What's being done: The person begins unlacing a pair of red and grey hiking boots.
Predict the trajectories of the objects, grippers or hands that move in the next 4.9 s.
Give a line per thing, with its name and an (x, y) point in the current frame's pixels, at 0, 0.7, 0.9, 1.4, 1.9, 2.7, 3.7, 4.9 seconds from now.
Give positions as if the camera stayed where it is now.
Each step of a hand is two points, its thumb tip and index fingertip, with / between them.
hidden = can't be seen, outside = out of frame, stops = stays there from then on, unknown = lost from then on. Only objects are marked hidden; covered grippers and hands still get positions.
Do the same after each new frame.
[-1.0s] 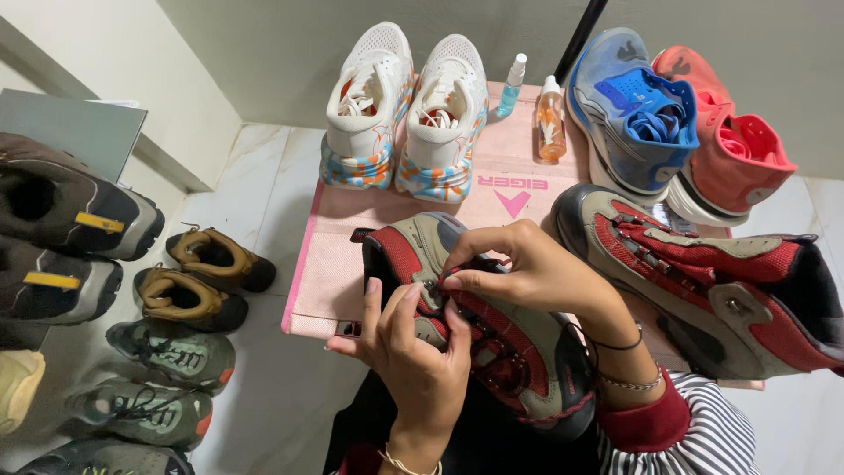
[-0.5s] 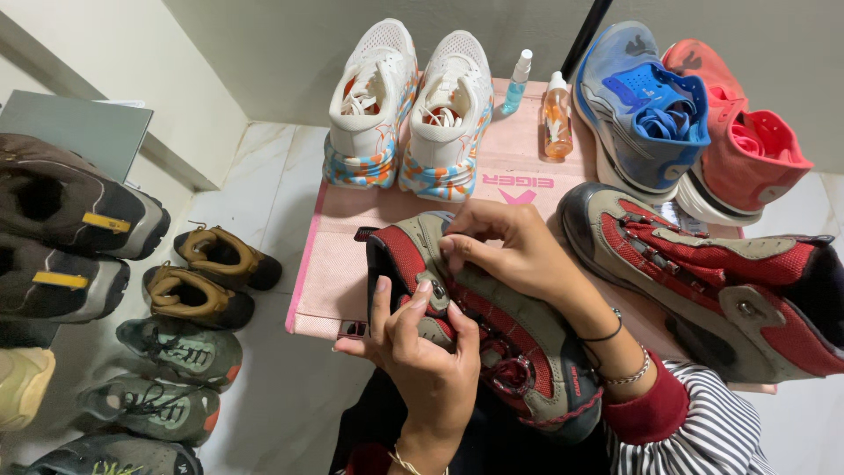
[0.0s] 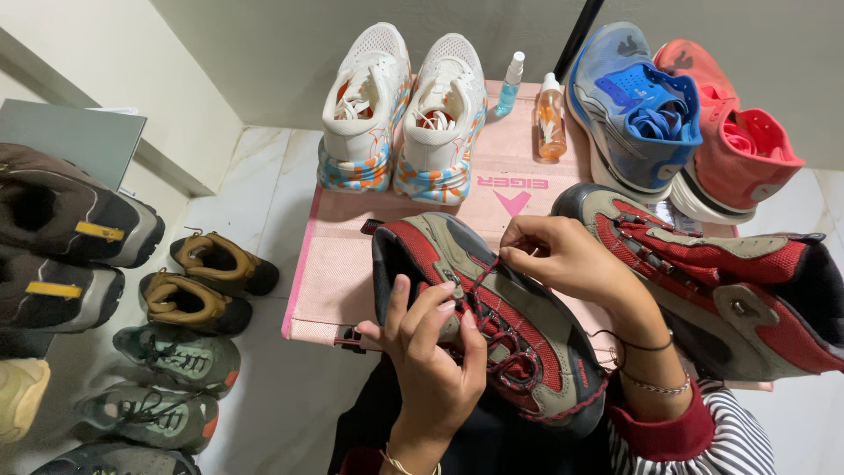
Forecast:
red and grey hiking boot: (485, 321) (514, 295) (515, 296) (522, 300) (524, 301) (505, 325) (504, 321) (501, 316)
left hand: (459, 317)/(445, 314) (504, 313)/(442, 273) (492, 311)/(481, 315) (283, 250)/(270, 244) (459, 282)/(442, 246) (482, 330)/(455, 309) (492, 305)/(474, 270) (487, 308)/(477, 274)
right hand: (505, 254)/(511, 266) (542, 297)/(513, 204) (543, 298)/(515, 230) (699, 161)/(728, 127) (623, 153)/(633, 89) (513, 259)/(494, 219) (502, 308)/(512, 290) (508, 294)/(510, 298)

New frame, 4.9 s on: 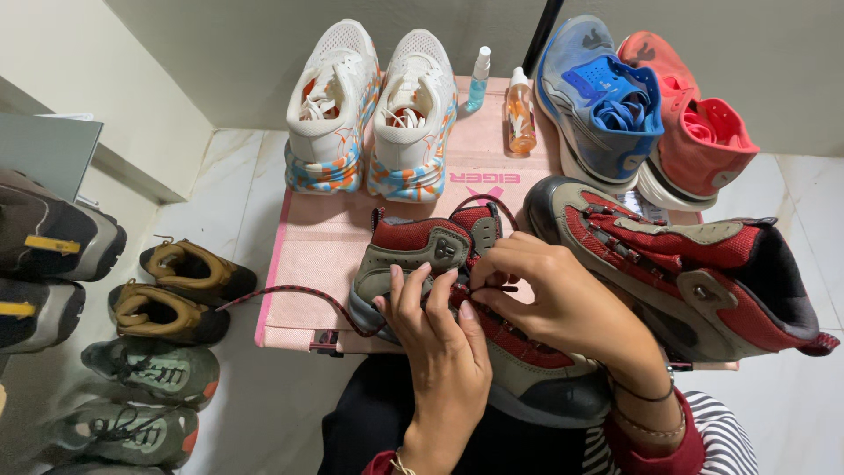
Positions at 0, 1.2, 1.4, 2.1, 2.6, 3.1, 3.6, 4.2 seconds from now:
left hand: (462, 309)/(450, 275) (459, 310)/(400, 295) (461, 307)/(399, 296) (464, 308)/(402, 289) (464, 310)/(402, 293) stops
right hand: (480, 294)/(483, 298) (491, 300)/(498, 298) (481, 305)/(499, 299) (489, 290)/(509, 291) (493, 291)/(512, 296) (517, 281)/(515, 258) (497, 297)/(515, 301) (484, 303)/(490, 283)

